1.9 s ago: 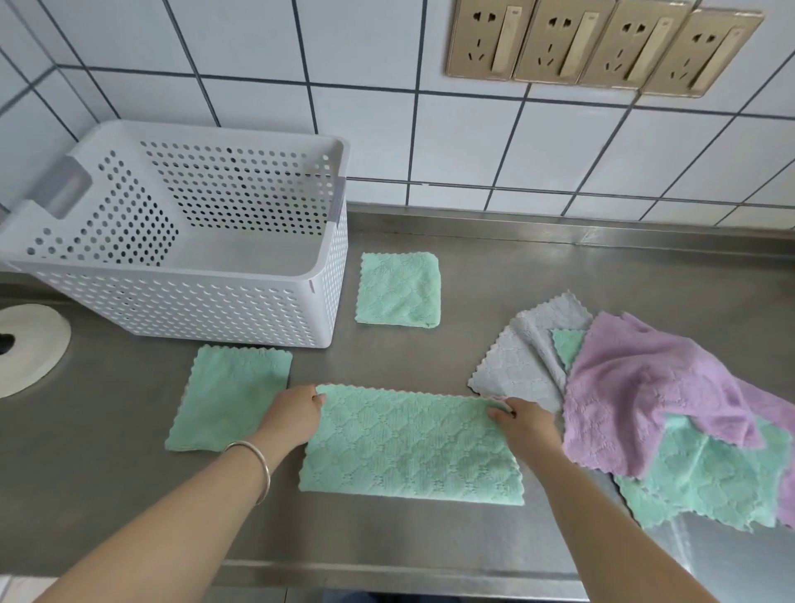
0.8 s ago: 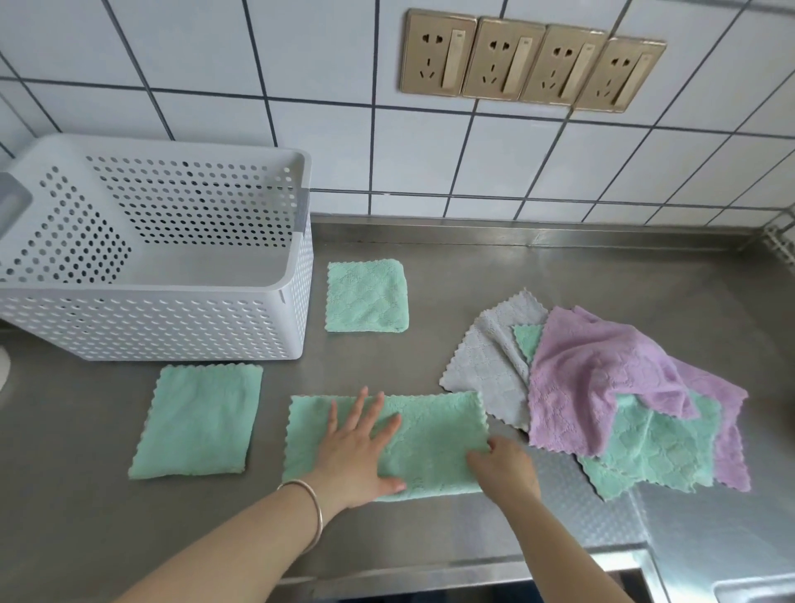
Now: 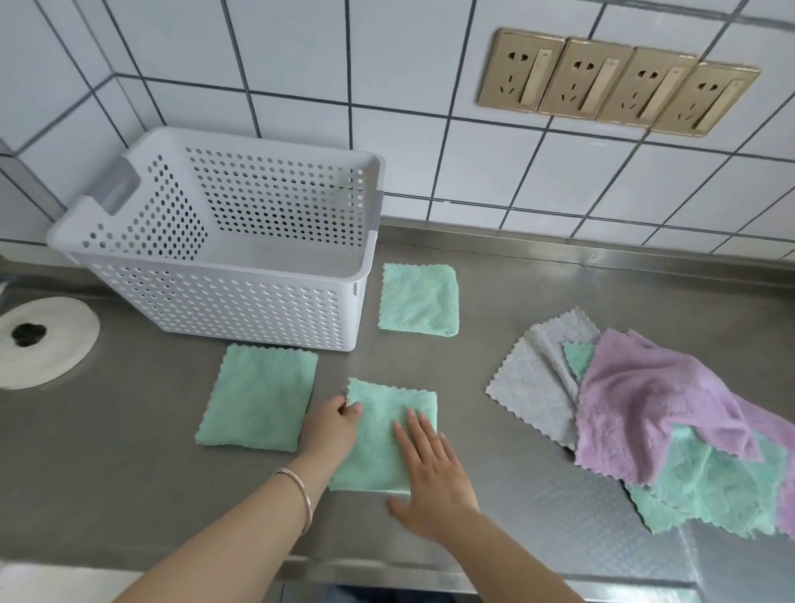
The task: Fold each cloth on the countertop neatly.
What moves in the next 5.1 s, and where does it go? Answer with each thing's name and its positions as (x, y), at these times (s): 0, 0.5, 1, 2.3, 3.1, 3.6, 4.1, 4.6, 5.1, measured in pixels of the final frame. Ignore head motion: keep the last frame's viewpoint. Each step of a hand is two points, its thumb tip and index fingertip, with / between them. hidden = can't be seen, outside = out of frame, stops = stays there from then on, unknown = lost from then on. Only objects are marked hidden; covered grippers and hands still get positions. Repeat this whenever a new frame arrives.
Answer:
mint green cloth: (385, 438) (384, 441) (385, 443) (419, 283) (422, 296) stops
purple and grey two-sided cloth: (652, 400) (652, 400) (652, 400) (652, 400) (677, 388) (616, 339) (498, 281) (429, 474) (435, 483)
left hand: (354, 400)/(347, 421) (347, 407)/(337, 409) (354, 428)/(326, 431) (454, 322)/(455, 281) (648, 411)/(637, 421) (627, 236)/(621, 242) (389, 224)/(401, 230) (318, 529)/(322, 552) (340, 432)/(342, 447)
right hand: (385, 510)/(399, 436) (371, 499)/(396, 450) (427, 438)/(438, 432) (478, 307)/(487, 302) (659, 433)/(662, 432) (789, 336)/(767, 336) (675, 275)/(674, 289) (530, 529)/(562, 541) (525, 465)/(521, 483)

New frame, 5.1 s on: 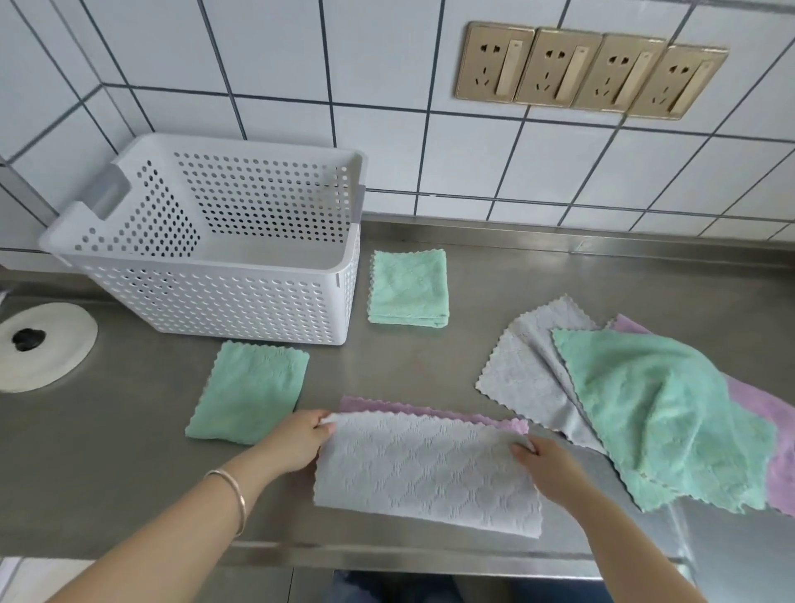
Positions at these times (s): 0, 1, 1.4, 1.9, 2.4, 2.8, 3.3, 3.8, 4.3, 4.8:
purple and grey two-sided cloth: (429, 470) (434, 460) (425, 458) (400, 444) (383, 438) (384, 445) (382, 449) (384, 446) (271, 385) (276, 396)
left hand: (332, 421)/(335, 436) (358, 418)/(340, 400) (465, 486)/(472, 435) (502, 412)/(485, 428) (360, 404)/(363, 410) (345, 414)/(342, 427) (340, 429)/(322, 424) (346, 437)/(332, 441) (203, 370)/(201, 387) (211, 383)/(205, 394)
right hand: (515, 448)/(511, 465) (536, 424)/(546, 446) (524, 467)/(525, 488) (479, 461)/(479, 444) (396, 445)/(396, 424) (383, 470)/(395, 429) (384, 474)/(402, 430) (402, 456)/(410, 461) (269, 396)/(283, 398) (280, 400)/(301, 397)

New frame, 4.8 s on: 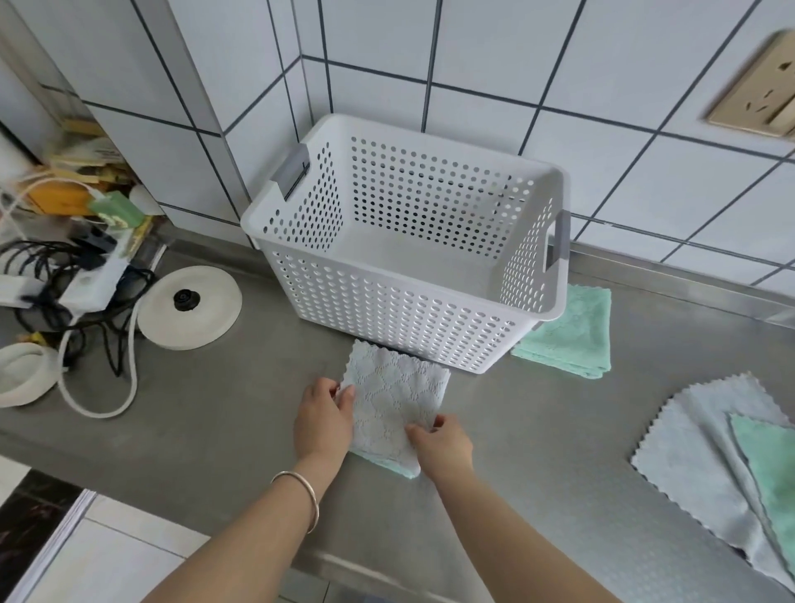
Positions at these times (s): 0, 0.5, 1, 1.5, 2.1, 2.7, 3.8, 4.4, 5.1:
green and pink two-sided cloth: (770, 466) (770, 466) (770, 466) outside outside outside (596, 540) (591, 528) (587, 528)
left hand: (347, 386)/(337, 394) (397, 395)/(393, 372) (728, 518)/(730, 501) outside outside (686, 314)/(718, 313) (467, 443)/(461, 459) (469, 443)/(458, 435) (574, 564)/(573, 492)
right hand: (413, 422)/(429, 421) (477, 430)/(485, 419) (791, 595)/outside outside outside outside (670, 508)/(658, 533) (660, 491)/(669, 527) (668, 578)/(671, 592)

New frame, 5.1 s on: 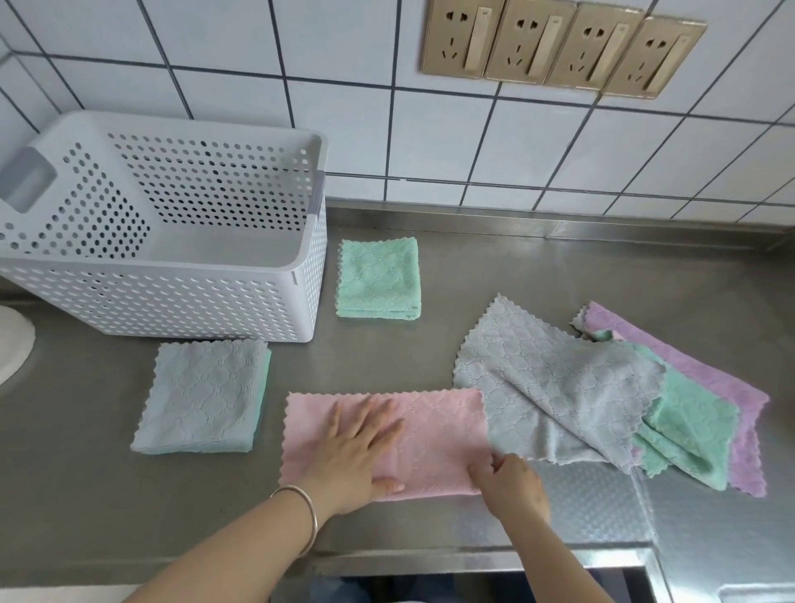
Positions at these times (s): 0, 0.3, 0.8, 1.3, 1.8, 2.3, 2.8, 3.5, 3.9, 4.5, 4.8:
green and pink two-sided cloth: (388, 445) (370, 443) (330, 440) (330, 444) (330, 444) (343, 456) (390, 300) (382, 267) stops
grey and purple two-sided cloth: (553, 388) (553, 388) (553, 388) (553, 388) (553, 388) (553, 388) (553, 388) (553, 388) (553, 388) (574, 389) (512, 341)
left hand: (401, 481)/(403, 420) (435, 413)/(417, 391) (309, 413)/(317, 408) (299, 425)/(295, 409) (306, 444)/(281, 416) (303, 435)/(297, 455) (352, 289)/(349, 300) (355, 261)/(335, 265) (391, 322)/(366, 281) (489, 390)/(512, 380) (433, 301)/(466, 293)
right hand: (481, 465)/(485, 475) (458, 452)/(462, 446) (332, 508)/(338, 433) (334, 514)/(343, 443) (327, 487)/(342, 444) (379, 440)/(388, 455) (416, 282)/(421, 298) (403, 257)/(418, 266) (480, 421)/(486, 409) (537, 414)/(537, 404) (606, 373)/(616, 380)

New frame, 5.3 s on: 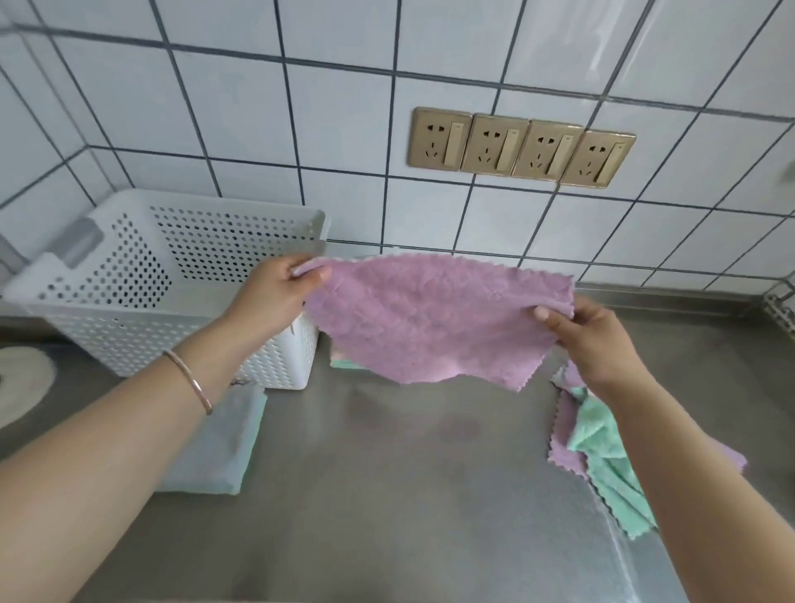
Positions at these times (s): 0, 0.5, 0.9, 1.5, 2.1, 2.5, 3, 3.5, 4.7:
grey and purple two-sided cloth: (437, 317) (396, 468) (401, 503) (402, 485) (402, 480) (398, 480) (391, 472) (356, 467) (353, 477)
left hand: (331, 270)/(340, 275) (293, 495)/(310, 493) (303, 508)/(309, 523) (324, 431)/(317, 435) (323, 436)/(305, 435) (403, 525)/(402, 490) (447, 450)/(432, 439) (328, 437)/(337, 444) (317, 470)/(299, 473)
right hand: (528, 309)/(528, 307) (477, 493)/(483, 510) (491, 529)/(488, 537) (488, 463)/(489, 479) (490, 449)/(501, 466) (487, 513)/(504, 508) (464, 496)/(469, 493) (351, 545)/(368, 461) (381, 488)/(387, 492)

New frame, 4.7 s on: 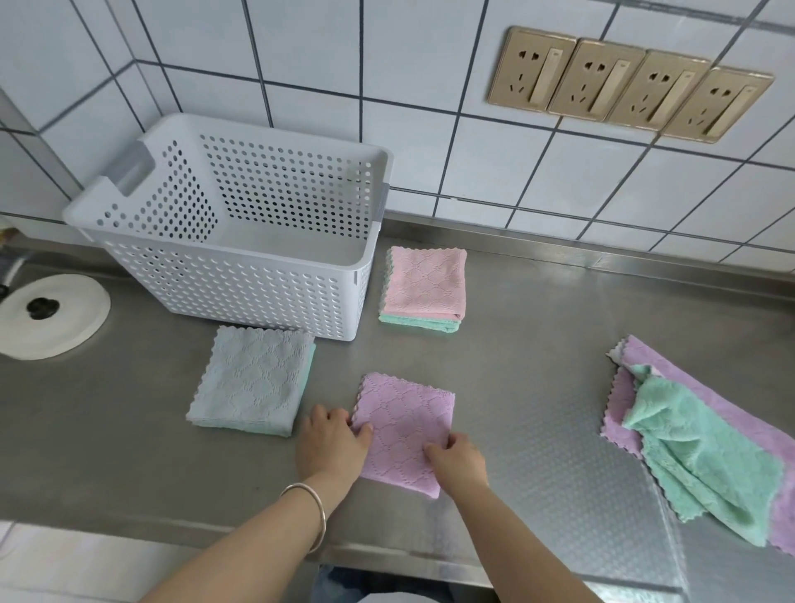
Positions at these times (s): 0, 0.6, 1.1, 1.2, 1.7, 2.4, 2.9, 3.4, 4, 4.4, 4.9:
grey and purple two-sided cloth: (402, 431) (269, 370) (251, 376) (249, 376) (256, 371) (277, 375) stops
mint and pink two-sided cloth: (702, 450) (702, 450) (702, 450) (702, 450) (702, 450) (702, 450) (709, 445) (739, 456) (719, 420) (568, 341) (514, 352)
left hand: (366, 421)/(346, 422) (209, 354)/(208, 371) (204, 369)/(200, 377) (202, 367)/(198, 373) (251, 380)/(240, 349) (487, 413)/(491, 388) (660, 398)/(637, 385) (694, 412)/(699, 401) (707, 361)/(666, 357) (496, 268)/(482, 257) (417, 368)/(452, 375)
right hand: (430, 444)/(435, 449) (300, 381)/(308, 377) (280, 380)/(294, 381) (279, 376)/(291, 375) (279, 396)/(289, 371) (586, 458)/(589, 437) (704, 423)/(705, 405) (706, 413)/(699, 388) (671, 392)/(682, 393) (645, 293)/(634, 290) (609, 388)/(605, 390)

